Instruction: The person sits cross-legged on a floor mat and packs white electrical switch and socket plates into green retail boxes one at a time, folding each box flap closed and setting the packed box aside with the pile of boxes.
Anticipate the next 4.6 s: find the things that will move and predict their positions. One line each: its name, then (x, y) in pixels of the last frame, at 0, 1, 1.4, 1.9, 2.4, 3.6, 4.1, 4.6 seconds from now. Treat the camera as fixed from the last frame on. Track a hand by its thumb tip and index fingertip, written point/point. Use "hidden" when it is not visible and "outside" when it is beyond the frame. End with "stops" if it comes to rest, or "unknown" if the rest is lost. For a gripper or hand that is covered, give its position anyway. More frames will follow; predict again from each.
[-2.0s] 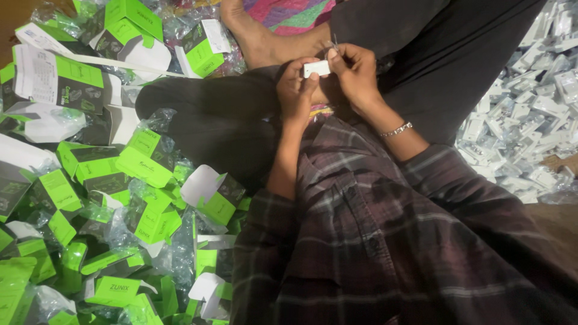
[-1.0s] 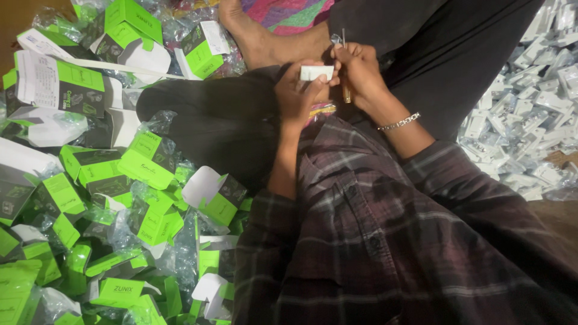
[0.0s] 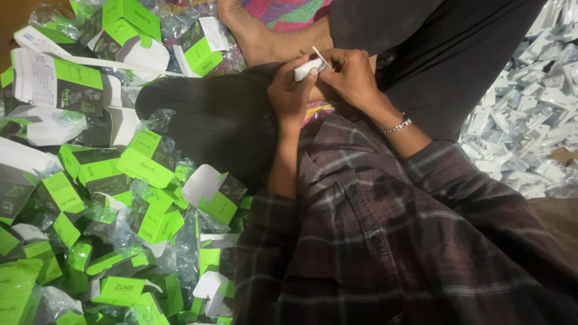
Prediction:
small screwdriver with amber handle: (327, 63) (338, 69) (342, 72) (339, 72) hidden hidden hidden hidden
white switch module: (308, 69) (314, 70) (319, 67) (313, 65) (302, 88) (310, 85) (315, 90) (314, 85)
clear plastic wrapper: hidden (331, 61) (325, 65) (317, 70) (310, 75) hidden hidden (325, 59)
left hand: (312, 71)/(304, 59) (306, 65)/(312, 62) (309, 65)/(317, 63) (304, 64)/(309, 65) (294, 63)/(299, 58) (300, 60)/(320, 53) (310, 62)/(326, 75) (308, 64)/(324, 69)
right hand: (320, 67)/(317, 54) (323, 58)/(321, 65) (325, 57)/(323, 63) (323, 60)/(318, 60) (315, 70)/(312, 65) (317, 91)/(304, 70) (319, 91)/(321, 83) (331, 57)/(322, 50)

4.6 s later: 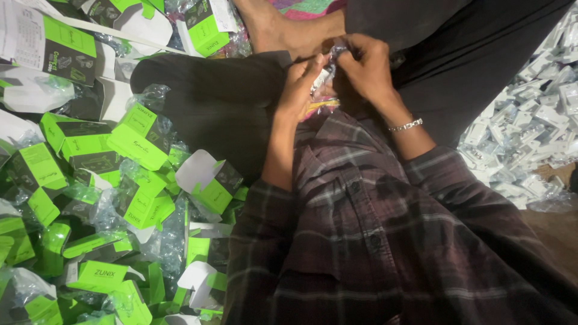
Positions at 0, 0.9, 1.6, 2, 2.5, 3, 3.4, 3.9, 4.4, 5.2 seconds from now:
small screwdriver with amber handle: hidden hidden hidden (365, 130) hidden hidden hidden (537, 105) hidden hidden
white switch module: (321, 79) (311, 74) (325, 84) (319, 75) (312, 62) (327, 79) hidden hidden hidden hidden
left hand: (317, 57)/(331, 63) (307, 52)/(322, 46) (321, 52)/(339, 46) (331, 50)/(336, 53) (292, 43)/(319, 39) (312, 43)/(325, 41) (345, 72)/(342, 68) (344, 83)/(342, 79) (349, 89)/(345, 85) (321, 55)/(336, 44)
right hand: (342, 51)/(334, 43) (318, 80)/(315, 59) (324, 68)/(333, 64) (384, 96)/(359, 96) (311, 74)/(310, 49) (329, 79)/(323, 65) outside (508, 64)/(539, 30) (502, 40)/(531, 11) (419, 39)/(423, 14)

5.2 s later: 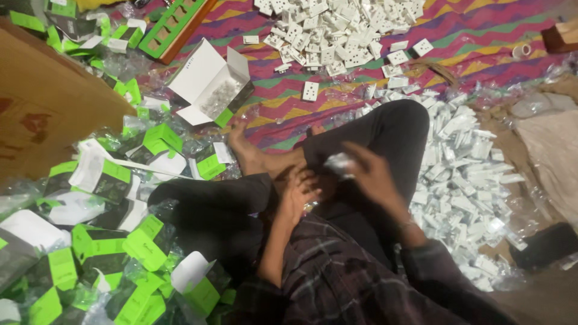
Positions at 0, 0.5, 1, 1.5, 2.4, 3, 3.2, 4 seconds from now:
white switch module: (339, 165) (282, 179) (283, 180) (288, 179) (284, 183) (287, 182) stops
left hand: (292, 175)/(302, 168) (267, 171)/(285, 168) (275, 173)/(280, 168) (278, 172)/(288, 167) (273, 180)/(283, 172) (278, 179)/(289, 175) (283, 179)/(288, 174) (278, 180)/(278, 172)
right hand: (350, 161)/(350, 147) (299, 182)/(300, 171) (300, 182)/(303, 181) (295, 189)/(292, 183) (289, 189)/(292, 186) (290, 187)/(291, 182) (291, 187)/(291, 181) (310, 160)/(305, 157)

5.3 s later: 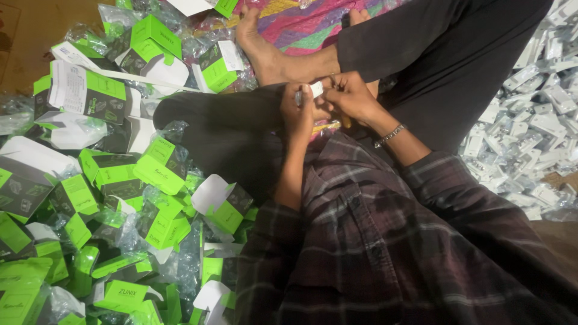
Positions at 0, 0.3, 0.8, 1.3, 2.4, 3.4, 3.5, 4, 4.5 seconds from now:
white switch module: (314, 89) (296, 103) (309, 91) (311, 91) (310, 90) (324, 83) (317, 82) (323, 89) (315, 96)
left hand: (307, 88)/(308, 89) (283, 87)/(296, 96) (294, 84)/(308, 94) (295, 83)/(309, 92) (298, 82)/(311, 80) (323, 93)/(321, 73) (318, 90)/(314, 72) (325, 94)/(322, 77) (329, 92)/(323, 83)
right hand: (325, 95)/(320, 99) (334, 74)/(328, 74) (317, 95)/(311, 96) (316, 95)/(310, 93) (316, 91)/(315, 91) (335, 64)/(334, 67) (323, 77)/(324, 68) (332, 70)/(334, 78) (334, 67)/(335, 79)

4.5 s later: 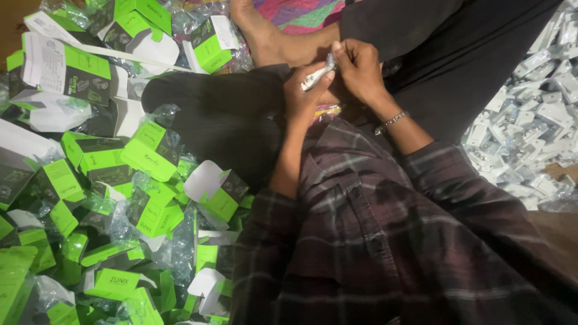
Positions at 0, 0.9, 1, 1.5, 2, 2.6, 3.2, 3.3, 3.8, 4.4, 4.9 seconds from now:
small screwdriver with amber handle: hidden hidden hidden hidden hidden (344, 39) (350, 37) (352, 36) (374, 31) hidden hidden
clear plastic wrapper: (330, 62) (326, 69) (324, 72) (316, 65) (323, 60) (334, 52) (326, 60) (331, 57) hidden hidden hidden
left hand: (329, 74)/(324, 65) (323, 73)/(322, 75) (321, 75)/(321, 76) (319, 76)/(320, 72) (323, 70)/(324, 69) (318, 73)/(320, 73) (316, 66)/(323, 72) (311, 63)/(318, 67) (323, 64)/(327, 69) (297, 58)/(308, 49) (310, 57)/(317, 72)
right hand: (336, 47)/(337, 61) (331, 58)/(332, 56) (328, 64)/(331, 61) (325, 68)/(323, 62) (326, 59)/(325, 65) (338, 46)/(343, 61) (326, 63)/(326, 65) (330, 59)/(330, 62) (368, 75)/(372, 34) (312, 90)/(307, 73) outside

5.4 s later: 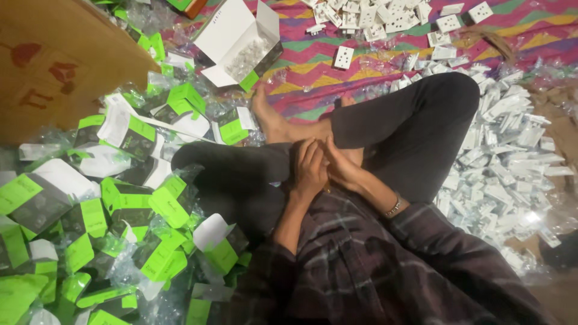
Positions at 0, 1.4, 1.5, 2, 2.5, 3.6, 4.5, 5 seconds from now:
left hand: (327, 158)/(323, 144) (179, 170)/(163, 171) (181, 175)/(173, 172) (271, 152)/(265, 153) (291, 150)/(288, 147) (294, 146)/(304, 142) (292, 144)/(298, 139) (286, 146)/(296, 143)
right hand: (332, 137)/(308, 144) (470, 144)/(490, 124) (446, 164)/(461, 134) (460, 150)/(460, 143) (501, 132)/(512, 126) (325, 120)/(321, 116) (311, 154)/(308, 149) (313, 164)/(312, 159)

